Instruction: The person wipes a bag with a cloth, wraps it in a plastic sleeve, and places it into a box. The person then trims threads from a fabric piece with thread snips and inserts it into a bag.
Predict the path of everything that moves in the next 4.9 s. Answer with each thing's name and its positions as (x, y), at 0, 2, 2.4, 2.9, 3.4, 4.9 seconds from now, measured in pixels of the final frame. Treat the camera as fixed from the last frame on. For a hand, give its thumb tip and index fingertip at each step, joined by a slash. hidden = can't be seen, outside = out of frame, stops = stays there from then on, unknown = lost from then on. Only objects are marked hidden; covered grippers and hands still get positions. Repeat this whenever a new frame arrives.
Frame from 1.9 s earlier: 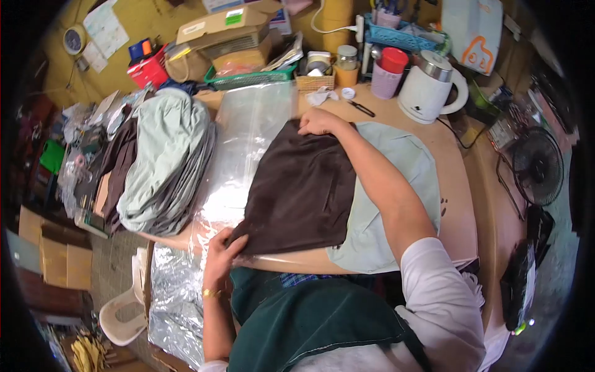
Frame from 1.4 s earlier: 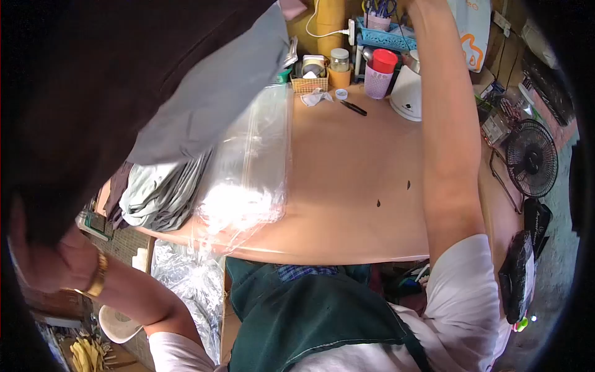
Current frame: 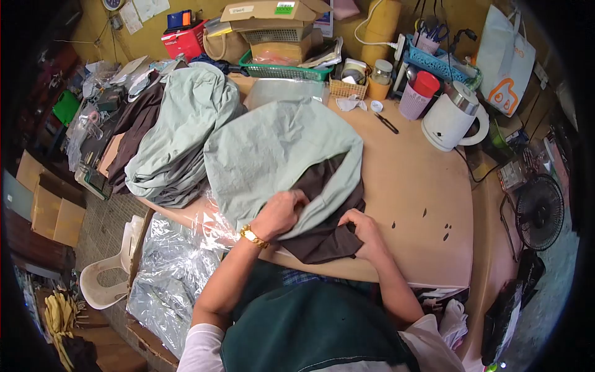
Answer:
light green fabric bag with dark brown lining: (288, 172) (300, 200) (304, 199) (301, 196) (312, 191) (300, 196)
left hand: (305, 215)/(309, 200) (124, 194)/(120, 196) (294, 175)/(291, 168) (121, 201)/(117, 200) (304, 158)/(299, 157) (161, 186)/(170, 195)
right hand: (342, 232)/(345, 225) (349, 255)/(351, 241) stops

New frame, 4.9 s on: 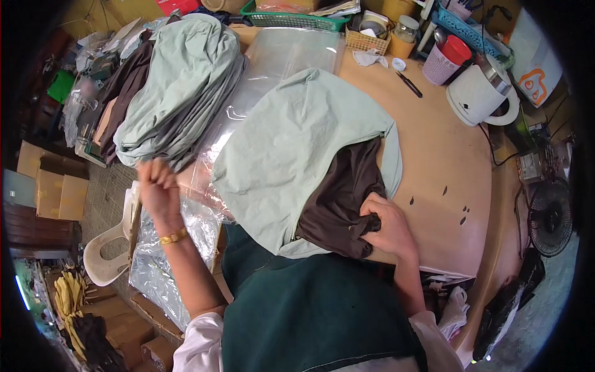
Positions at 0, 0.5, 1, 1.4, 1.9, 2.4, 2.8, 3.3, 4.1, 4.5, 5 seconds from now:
light green fabric bag with dark brown lining: (309, 160) (303, 165) (298, 160) (321, 139) (347, 69) (315, 61) (330, 87) (331, 209) (340, 229) (326, 76) (313, 133)
left hand: (146, 155)/(156, 164) (219, 166)/(195, 136) (306, 181)/(297, 167) (338, 187)/(351, 177) (286, 184)/(289, 183) (323, 188)/(323, 147) (310, 176)/(314, 143) (262, 266)/(258, 255) (171, 230)/(159, 175) (150, 186)/(135, 82) (265, 214)/(258, 189)
right hand: (362, 231)/(368, 216) (358, 231)/(366, 218) (360, 233)/(369, 219) (356, 207)/(358, 184) (325, 97)/(339, 66) (337, 65)/(352, 34) (336, 94)/(343, 55) (380, 207)/(388, 184) (486, 207)/(500, 167) (468, 147)/(472, 102) (362, 205)/(364, 178)

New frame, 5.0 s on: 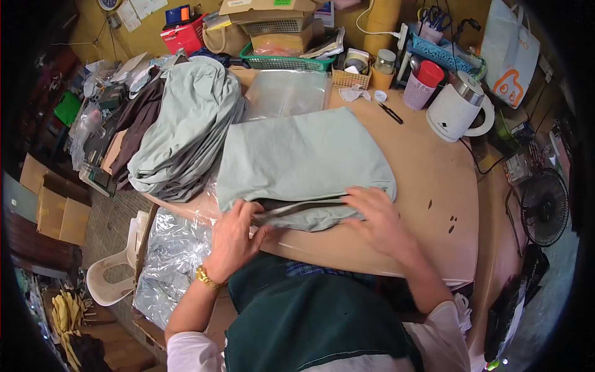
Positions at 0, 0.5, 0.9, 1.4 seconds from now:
light green fabric bag with dark brown lining: (305, 163) (302, 156) (311, 165) (328, 166)
left hand: (268, 232)/(261, 211) (280, 213)/(255, 189) (268, 216)/(262, 204) (293, 231)/(286, 231)
right hand: (350, 220)/(350, 198) (331, 224)/(342, 193) (356, 205)/(364, 191) (297, 240)/(302, 228)

